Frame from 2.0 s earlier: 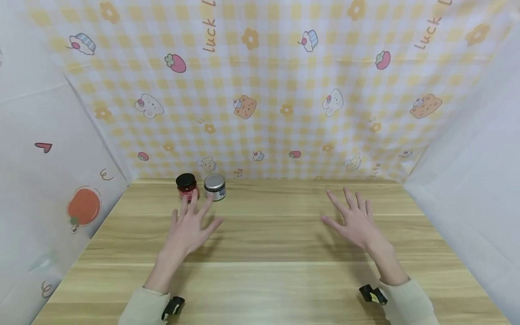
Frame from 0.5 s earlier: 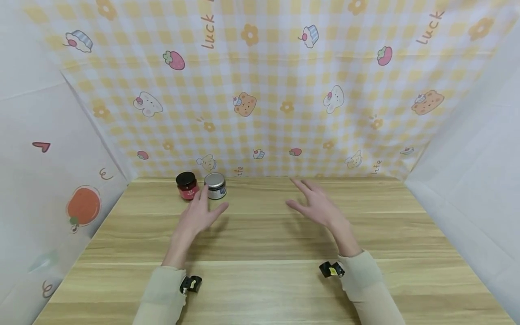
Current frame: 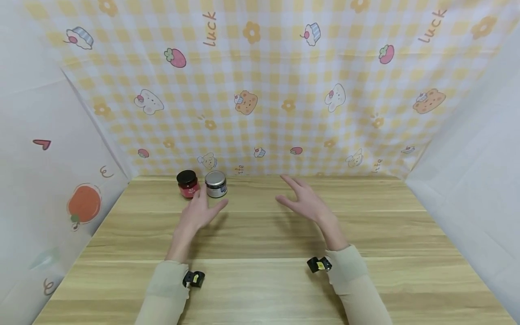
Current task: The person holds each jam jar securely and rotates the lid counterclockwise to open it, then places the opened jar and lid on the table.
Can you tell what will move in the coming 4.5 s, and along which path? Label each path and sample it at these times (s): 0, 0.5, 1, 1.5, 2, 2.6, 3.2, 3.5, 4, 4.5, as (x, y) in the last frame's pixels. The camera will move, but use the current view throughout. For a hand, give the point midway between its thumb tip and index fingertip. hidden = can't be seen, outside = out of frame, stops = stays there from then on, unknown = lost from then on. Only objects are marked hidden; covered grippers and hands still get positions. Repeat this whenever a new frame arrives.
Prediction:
silver metal jar lid: (215, 178) (215, 178) (215, 178) (216, 178) (216, 178) (219, 178) (223, 180) (224, 183) (224, 188) (223, 190)
left hand: (211, 191) (212, 189) (213, 188) (212, 188) (211, 186) (211, 184) (214, 185) (217, 190) (221, 195) (221, 196)
right hand: (276, 186) (263, 183) (253, 181) (242, 180) (235, 180) (229, 181) (223, 181) (221, 182) (220, 188) (217, 190)

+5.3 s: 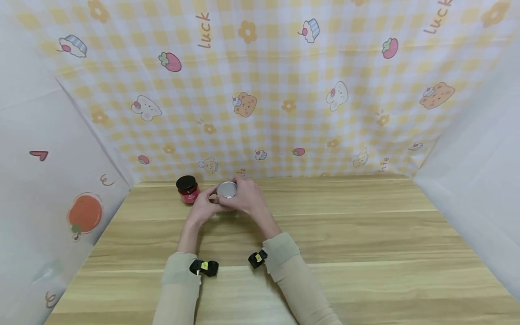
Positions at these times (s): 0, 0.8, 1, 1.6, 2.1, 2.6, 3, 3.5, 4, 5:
glass jam jar with white label: (227, 196) (234, 190) (238, 189) (246, 190) (256, 193) (268, 198) (277, 206) (283, 211) (282, 213) (280, 229)
silver metal jar lid: (227, 190) (234, 183) (239, 183) (247, 183) (258, 186) (269, 192) (279, 201) (285, 206) (283, 206) (282, 218)
left hand: (224, 195) (232, 190) (238, 189) (246, 190) (258, 194) (270, 202) (280, 210) (287, 216) (285, 217) (284, 235)
right hand: (222, 192) (226, 184) (230, 182) (238, 184) (250, 188) (260, 193) (272, 202) (278, 207) (276, 209) (273, 222)

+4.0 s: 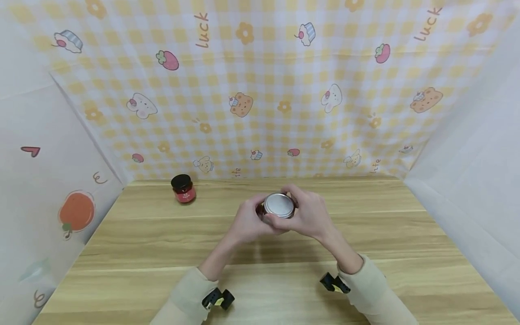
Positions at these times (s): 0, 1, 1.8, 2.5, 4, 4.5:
glass jam jar with white label: (277, 212) (275, 227) (274, 234) (276, 216) (275, 216) (276, 220)
silver metal jar lid: (279, 205) (277, 217) (276, 222) (279, 205) (284, 210) (285, 215)
left hand: (281, 216) (279, 233) (277, 238) (281, 219) (283, 220) (284, 228)
right hand: (271, 207) (269, 220) (271, 223) (278, 207) (277, 212) (277, 218)

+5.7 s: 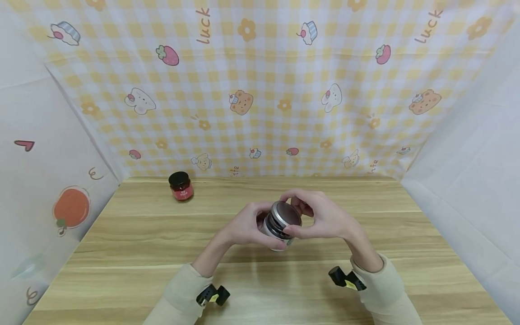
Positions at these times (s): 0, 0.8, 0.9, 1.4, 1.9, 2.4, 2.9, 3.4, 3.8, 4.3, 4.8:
glass jam jar with white label: (278, 227) (279, 216) (279, 214) (282, 206) (286, 203) (294, 205) (299, 204) (304, 204) (307, 203) (312, 203) (317, 205)
silver metal jar lid: (287, 215) (293, 201) (295, 198) (305, 189) (318, 184) (330, 183) (336, 182) (339, 187) (339, 191) (344, 195) (346, 201)
left hand: (283, 234) (285, 221) (286, 218) (287, 208) (291, 203) (300, 205) (305, 204) (308, 202) (311, 201) (316, 202) (322, 205)
right hand: (280, 218) (288, 204) (290, 201) (301, 191) (314, 186) (326, 182) (334, 184) (337, 188) (338, 191) (343, 196) (345, 202)

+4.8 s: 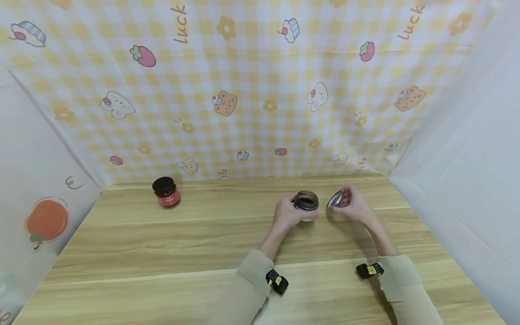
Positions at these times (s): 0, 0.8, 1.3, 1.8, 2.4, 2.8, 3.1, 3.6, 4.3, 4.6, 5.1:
glass jam jar with white label: (306, 206) (308, 205) (312, 203) (316, 198) (320, 194) (323, 194) (324, 193) (326, 191) (329, 187) stops
silver metal jar lid: (335, 200) (338, 204) (341, 202) (347, 199) (351, 197) (352, 195) (353, 194) stops
left hand: (311, 206) (311, 206) (314, 205) (317, 201) (319, 195) (322, 196) (323, 195) (319, 191) (318, 193) (317, 194) (316, 196)
right hand: (334, 202) (338, 206) (341, 206) (347, 204) (350, 204) (351, 200) (354, 198) (353, 194) (354, 191) stops

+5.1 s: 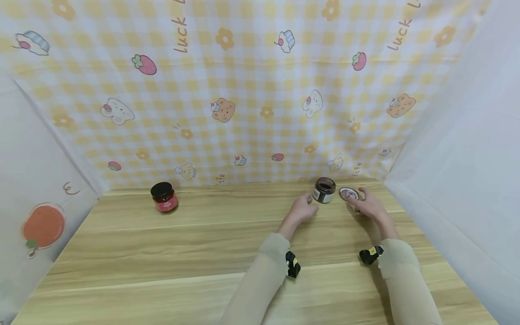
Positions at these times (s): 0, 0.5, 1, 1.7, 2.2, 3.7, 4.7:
left hand: (312, 200) (312, 201) (310, 199) (300, 197) (291, 197) (247, 196) (215, 196)
right hand: (352, 194) (350, 188) (344, 182) (324, 181) (306, 183) (265, 183) (236, 185)

